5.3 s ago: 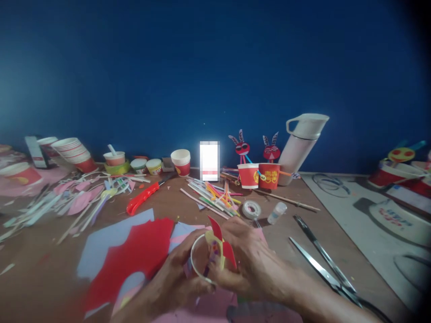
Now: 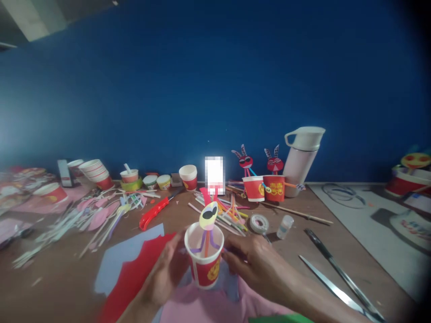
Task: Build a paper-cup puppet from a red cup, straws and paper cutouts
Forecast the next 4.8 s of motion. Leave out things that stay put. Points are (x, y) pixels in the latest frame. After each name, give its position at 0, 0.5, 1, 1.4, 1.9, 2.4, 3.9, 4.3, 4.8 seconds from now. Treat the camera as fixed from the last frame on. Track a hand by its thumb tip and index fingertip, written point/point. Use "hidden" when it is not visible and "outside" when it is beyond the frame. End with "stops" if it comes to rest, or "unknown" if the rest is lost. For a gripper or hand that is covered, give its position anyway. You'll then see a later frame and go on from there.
red paper-cup puppet with yellow bunny head and straw arms: (205, 251) (205, 242) (209, 238) (208, 237) (208, 236) (209, 241) (203, 261) stops
left hand: (175, 242)/(194, 229) (192, 240)/(192, 239) (187, 240)/(187, 242) (195, 239)/(194, 237) unknown
right hand: (226, 254)/(226, 266) (226, 245)/(226, 256) (224, 242)/(225, 254) (224, 242)/(224, 251) (230, 241)/(226, 249) (217, 274)/(213, 222) (209, 295)/(198, 245) (209, 291)/(201, 246) (206, 292)/(195, 246)

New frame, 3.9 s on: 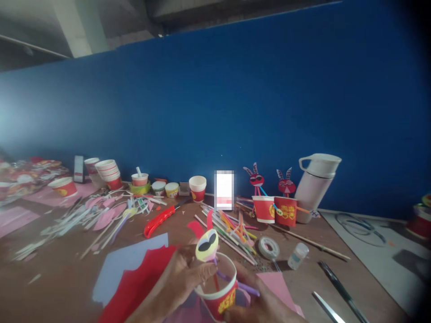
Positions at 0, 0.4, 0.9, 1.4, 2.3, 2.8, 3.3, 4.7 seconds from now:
red paper-cup puppet with yellow bunny head and straw arms: (217, 280) (215, 279) (213, 277) (215, 284) (219, 272) (215, 280) (218, 283) (231, 254)
left hand: (220, 264)/(220, 259) (216, 262)/(216, 267) (218, 267)/(218, 267) (220, 269)/(219, 270) (207, 246)/(211, 232) (221, 250)/(218, 256) (220, 255)/(219, 254) (207, 261)/(204, 262)
right hand: (223, 320)/(210, 260) (221, 316)/(212, 263) (219, 315)/(207, 262) (222, 321)/(211, 268) (225, 308)/(217, 254) outside/(214, 263) outside/(216, 262) (243, 290)/(236, 237)

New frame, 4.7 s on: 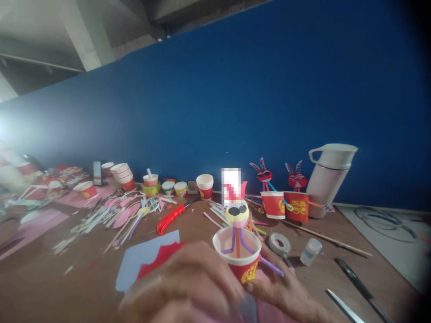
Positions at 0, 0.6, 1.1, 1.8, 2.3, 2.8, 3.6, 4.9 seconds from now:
red paper-cup puppet with yellow bunny head and straw arms: (238, 249) (237, 255) (235, 255) (229, 251) (225, 250) (219, 250) (229, 243) (238, 247)
left hand: (214, 254)/(212, 255) (219, 255)/(215, 261) (214, 251)/(214, 255) (239, 266)/(226, 236) unknown
right hand: (251, 282)/(243, 232) (247, 291)/(238, 237) (246, 294)/(237, 236) (239, 294)/(229, 242) (238, 272)/(250, 277) (243, 271)/(248, 280) (248, 251)/(244, 245) (240, 268)/(239, 234)

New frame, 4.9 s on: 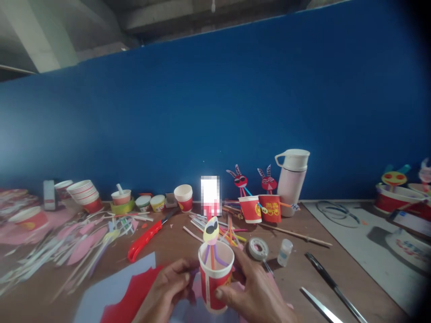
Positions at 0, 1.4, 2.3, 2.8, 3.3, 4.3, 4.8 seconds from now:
red paper-cup puppet with yellow bunny head and straw arms: (215, 267) (213, 273) (207, 289) (207, 290) (209, 293) (215, 303) (217, 297)
left hand: (194, 273)/(200, 267) (192, 268)/(193, 263) (208, 273)/(206, 276) (209, 270)/(211, 278) (210, 274)/(210, 271) (219, 276)/(218, 268) (220, 276)/(223, 272)
right hand: (217, 292)/(217, 252) (221, 304)/(215, 262) outside/(211, 285) (209, 322)/(209, 280) (211, 320)/(210, 281) (224, 289)/(219, 287) (227, 289)/(221, 287)

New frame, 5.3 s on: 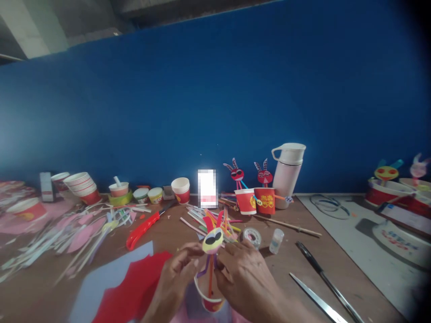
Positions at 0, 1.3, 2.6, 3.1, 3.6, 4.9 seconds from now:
red paper-cup puppet with yellow bunny head and straw arms: (211, 276) (215, 284) (216, 278) (220, 279) (220, 277) (221, 290)
left hand: (200, 257)/(204, 253) (204, 261)/(211, 251) (199, 285)/(204, 279) (199, 283)/(206, 278) (199, 284)/(208, 277) (228, 310)/(205, 257)
right hand: (222, 266)/(220, 271) (215, 261)/(210, 261) (218, 262)/(210, 257) (219, 260)/(212, 258) (222, 261)/(214, 260) (228, 277)/(220, 281)

